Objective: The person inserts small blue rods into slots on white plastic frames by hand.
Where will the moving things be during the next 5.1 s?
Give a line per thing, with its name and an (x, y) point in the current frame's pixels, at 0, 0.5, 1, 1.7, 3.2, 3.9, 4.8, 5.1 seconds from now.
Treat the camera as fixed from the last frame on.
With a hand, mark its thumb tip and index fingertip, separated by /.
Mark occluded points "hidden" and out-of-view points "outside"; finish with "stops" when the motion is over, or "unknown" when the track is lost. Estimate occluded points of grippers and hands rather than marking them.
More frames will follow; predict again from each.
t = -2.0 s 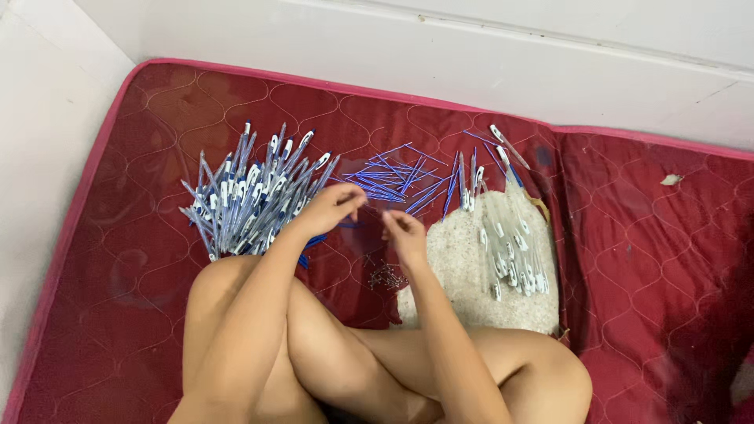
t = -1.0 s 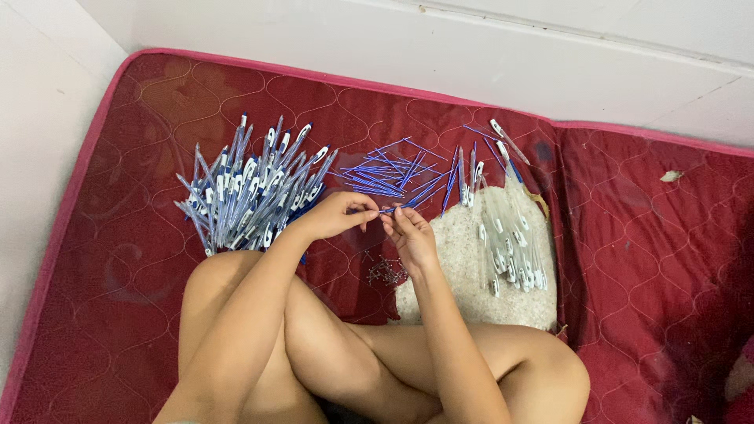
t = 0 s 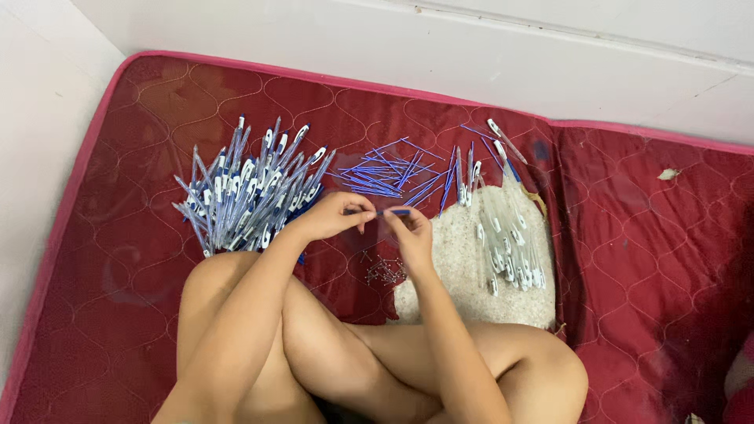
clear pen barrel with white clip: (352, 211) (397, 290) (410, 305) (413, 292) (362, 259) (352, 224) (357, 228) (372, 240)
left hand: (371, 217)/(377, 216) (407, 301)/(412, 297) (409, 317)/(409, 303) (413, 306)/(414, 295) (392, 253)/(385, 244) (362, 225)/(366, 211) (369, 228)/(375, 220) (386, 242)/(391, 229)
right hand: (384, 212)/(386, 210) (413, 281)/(410, 289) (423, 294)/(426, 295) (436, 284)/(429, 290) (369, 295)/(377, 287) (404, 227)/(402, 225) (420, 207)/(423, 195) (422, 212)/(420, 210)

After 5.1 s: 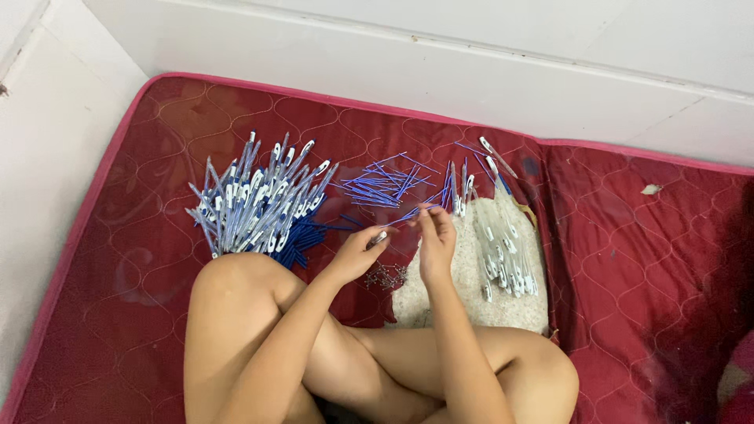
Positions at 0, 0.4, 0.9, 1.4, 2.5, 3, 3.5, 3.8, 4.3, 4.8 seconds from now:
clear pen barrel with white clip: (377, 238) (375, 237) (357, 226) (367, 235) (378, 240) (382, 243) (382, 243) (383, 243) (385, 244) (339, 216)
thin blue ink refill: (411, 216) (414, 223) (407, 231) (400, 239) (407, 226) (426, 230) (425, 230) (426, 230) (407, 230) (346, 198)
short dark blue plastic rod: (351, 220) (351, 220) (351, 220) (351, 220) (351, 220) (351, 220) (351, 220) (351, 220) (351, 220) (373, 221)
left hand: (390, 239)/(395, 228) (388, 236)/(394, 226) (367, 226)/(362, 226) (377, 240)/(376, 237) (385, 245)/(387, 245) (394, 247)/(401, 241) (393, 248)/(400, 242) (391, 249)/(399, 242) (395, 251)/(403, 244) (344, 204)/(349, 206)
right hand: (424, 212)/(422, 209) (430, 216)/(431, 218) (365, 262)/(373, 257) (383, 241)/(384, 238) (404, 226)/(395, 219) (451, 217)/(430, 228) (439, 217)/(424, 231) (442, 215)/(425, 229) (402, 223)/(389, 230) (359, 221)/(361, 211)

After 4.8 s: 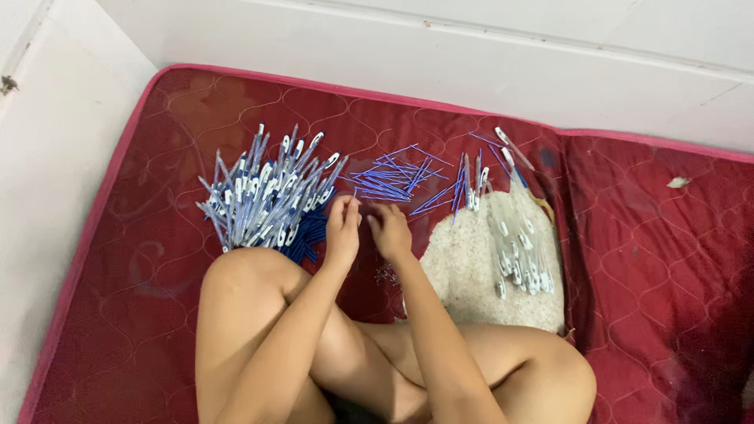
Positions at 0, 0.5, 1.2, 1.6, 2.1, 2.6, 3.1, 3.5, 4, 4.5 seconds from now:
clear pen barrel with white clip: (348, 212) (370, 224) (384, 235) (387, 241) (389, 243) (387, 242) (389, 246) (396, 255) (389, 239) (244, 171)
thin blue ink refill: (355, 193) (388, 211) (407, 228) (409, 237) (415, 239) (412, 238) hidden hidden hidden hidden
short dark blue plastic rod: (383, 215) (406, 215) (425, 231) (423, 237) (436, 231) (435, 233) (419, 239) (413, 236) (404, 233) hidden
left hand: (353, 200)/(358, 202) (383, 214)/(387, 214) (403, 231)/(406, 229) (405, 240)/(407, 237) (408, 244)/(411, 241) (404, 244)/(406, 240) (406, 245)/(409, 244) (404, 244)/(412, 247) (403, 236)/(403, 241) (267, 178)/(252, 171)
right hand: (368, 217)/(370, 206) (409, 224)/(409, 217) (432, 235)/(429, 229) (427, 239)/(417, 234) (431, 233)/(427, 235) (421, 235)/(425, 233) (431, 233)/(419, 229) (407, 243)/(403, 237) (425, 233)/(417, 226) (493, 263)/(496, 265)

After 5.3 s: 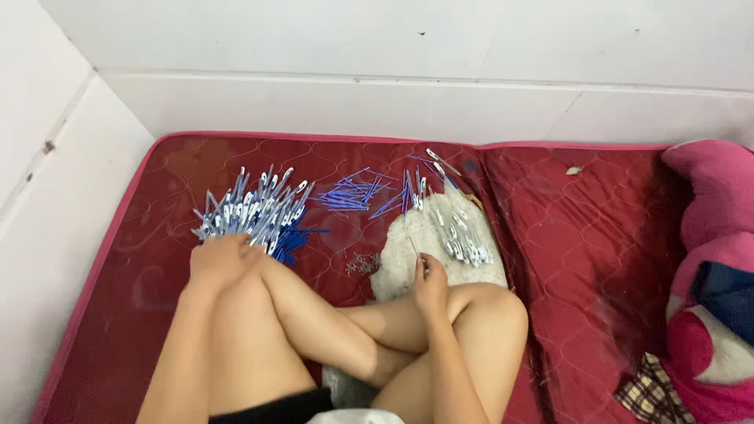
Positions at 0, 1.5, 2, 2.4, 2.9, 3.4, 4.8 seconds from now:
clear pen barrel with white clip: (418, 256) (282, 287) (273, 300) (266, 309) (293, 281) (317, 276) (309, 259)
left hand: (259, 246)/(253, 239) (274, 299)/(273, 291) unknown

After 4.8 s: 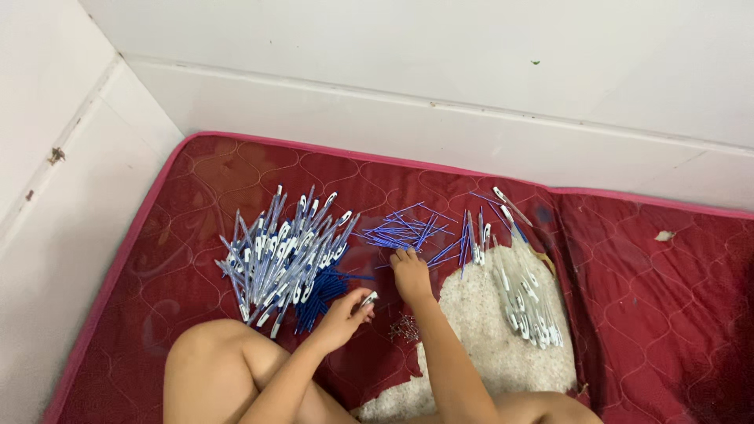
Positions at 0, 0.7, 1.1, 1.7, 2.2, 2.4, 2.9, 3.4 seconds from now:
clear pen barrel with white clip: (368, 299) (369, 300) (362, 298) (319, 303) (342, 289) (359, 302) (361, 307) (362, 310)
thin blue ink refill: (389, 265) (399, 283) (384, 280) (372, 276) (361, 272) (384, 291) (391, 297) (394, 303)
short dark blue plastic rod: hidden hidden hidden hidden (402, 284) (409, 291) (410, 307) (410, 300)
left hand: (372, 305)/(375, 294) (374, 306)/(378, 292) (375, 298)/(377, 293) (316, 267)/(322, 270) (352, 280)/(357, 281) (373, 299)/(375, 299) (378, 304)/(382, 304) (383, 310)/(385, 309)
right hand: (393, 263)/(393, 261) (405, 278)/(403, 271) (373, 290)/(371, 285) (345, 284)/(347, 275) (398, 269)/(397, 261) (419, 281)/(419, 266) (407, 304)/(413, 281) (406, 303)/(406, 286)

